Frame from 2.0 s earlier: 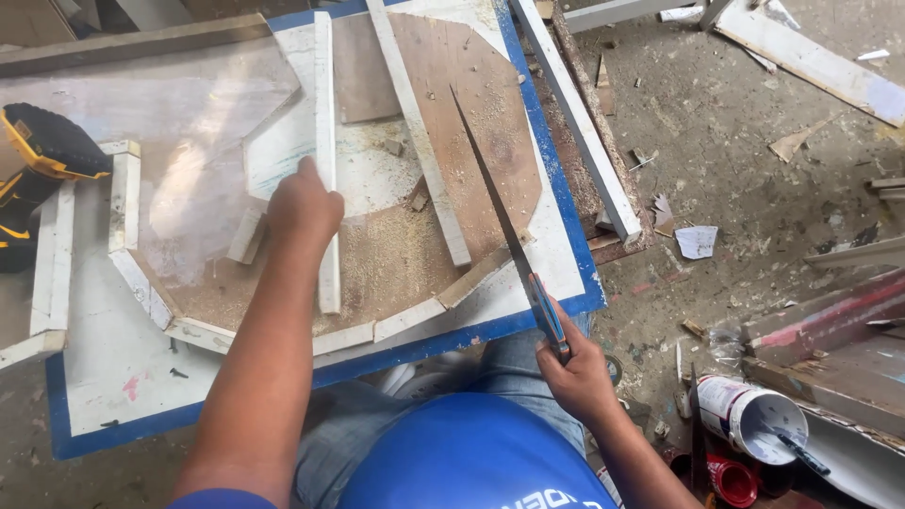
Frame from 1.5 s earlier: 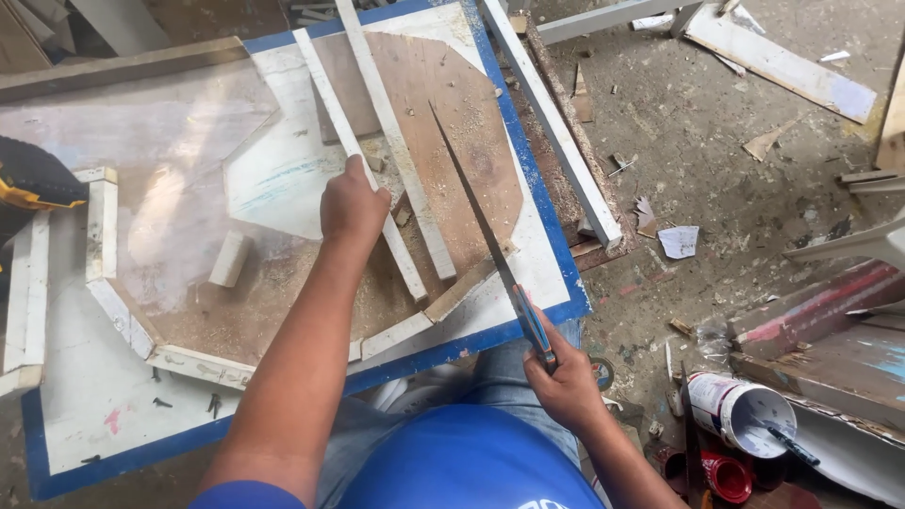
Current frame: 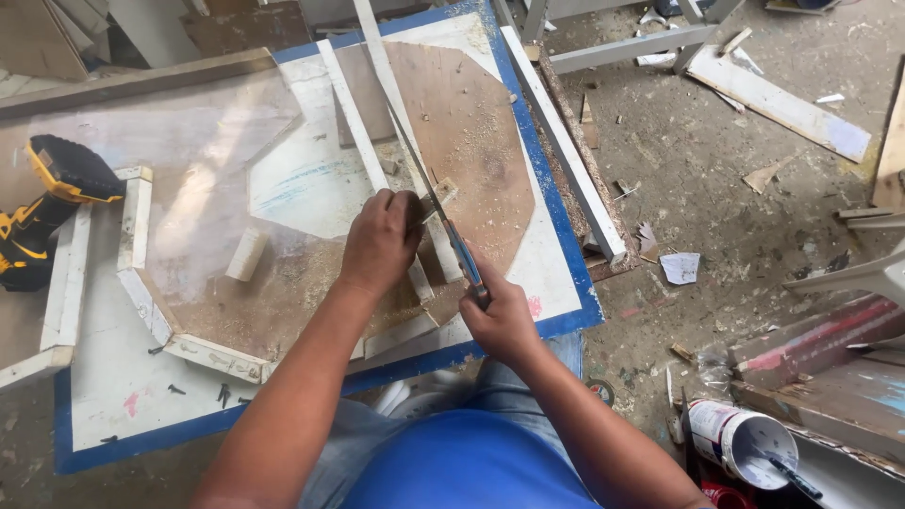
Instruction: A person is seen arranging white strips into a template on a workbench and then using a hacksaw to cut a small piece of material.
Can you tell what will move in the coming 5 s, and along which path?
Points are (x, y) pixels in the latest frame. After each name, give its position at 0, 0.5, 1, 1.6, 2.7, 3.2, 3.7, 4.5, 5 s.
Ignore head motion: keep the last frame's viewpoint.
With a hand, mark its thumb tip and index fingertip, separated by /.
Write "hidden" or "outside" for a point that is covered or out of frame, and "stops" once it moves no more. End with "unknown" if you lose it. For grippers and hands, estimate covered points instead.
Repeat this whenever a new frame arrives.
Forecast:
hand saw with blue and grey handle: (431, 194) (431, 200) (431, 195) (433, 189) (431, 184) (476, 269) (468, 250) (487, 288) (430, 185)
left hand: (420, 230)/(408, 205) (430, 224)/(415, 201) (426, 227)/(424, 216) (431, 224)/(424, 220) (432, 205)/(424, 213) (429, 207)/(425, 213) (425, 205)/(423, 213) (426, 207)/(424, 213) (426, 207)/(427, 207)
right hand: (472, 296)/(467, 248) (465, 302)/(463, 251) (457, 295)/(463, 247) (458, 289)/(462, 242) (474, 289)/(475, 247) (522, 374)/(517, 321) (511, 352)/(503, 304) (546, 404)/(534, 343) (483, 290)/(471, 249)

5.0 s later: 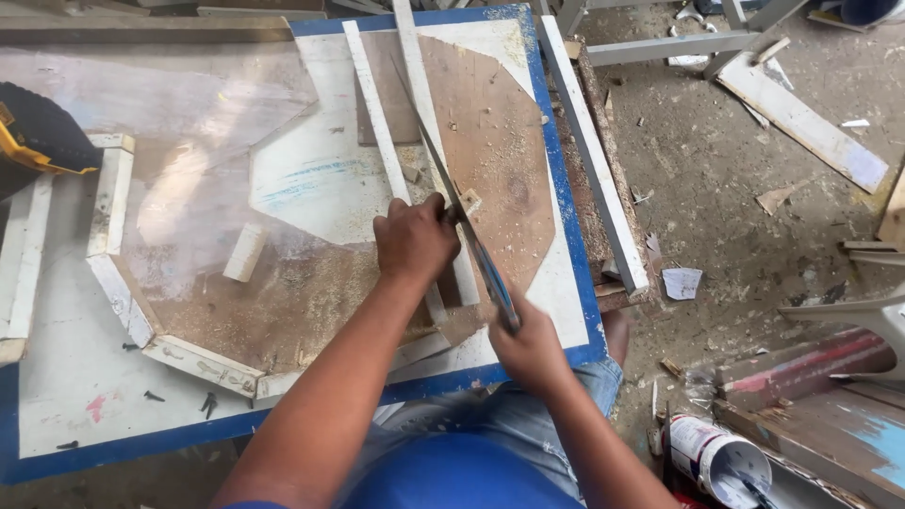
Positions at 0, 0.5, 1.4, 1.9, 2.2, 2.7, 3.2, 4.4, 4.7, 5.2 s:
hand saw with blue and grey handle: (454, 198) (463, 228) (451, 186) (467, 224) (449, 185) (482, 259) (447, 181) (502, 301) (448, 184) (474, 243)
right hand: (500, 321)/(490, 272) (500, 341)/(495, 308) (493, 305)/(482, 265) (501, 334)/(508, 300) (479, 299)/(488, 255) (519, 374)/(529, 328) (489, 285)/(489, 243) (545, 420)/(544, 367) (484, 286)/(483, 247) (517, 352)/(518, 310)

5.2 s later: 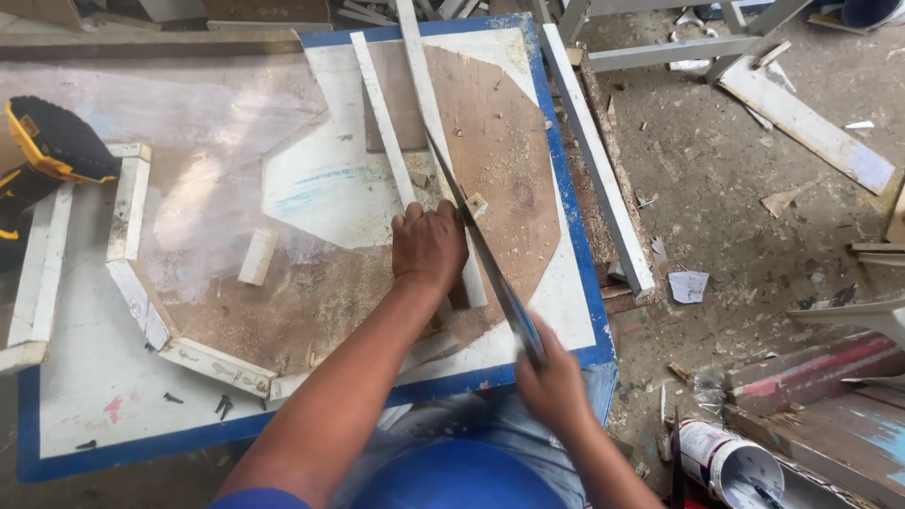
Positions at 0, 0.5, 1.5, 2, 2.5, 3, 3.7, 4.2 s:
hand saw with blue and grey handle: (481, 247) (521, 333) (453, 189) (499, 292) (500, 290) (516, 320) (515, 328) (457, 195)
right hand: (525, 355)/(525, 313) (565, 475)/(568, 419) (481, 287)/(491, 246) (534, 406)/(545, 357) (534, 408)/(545, 358) (558, 437)/(564, 384) (551, 442)/(564, 390) (492, 296)/(490, 253)

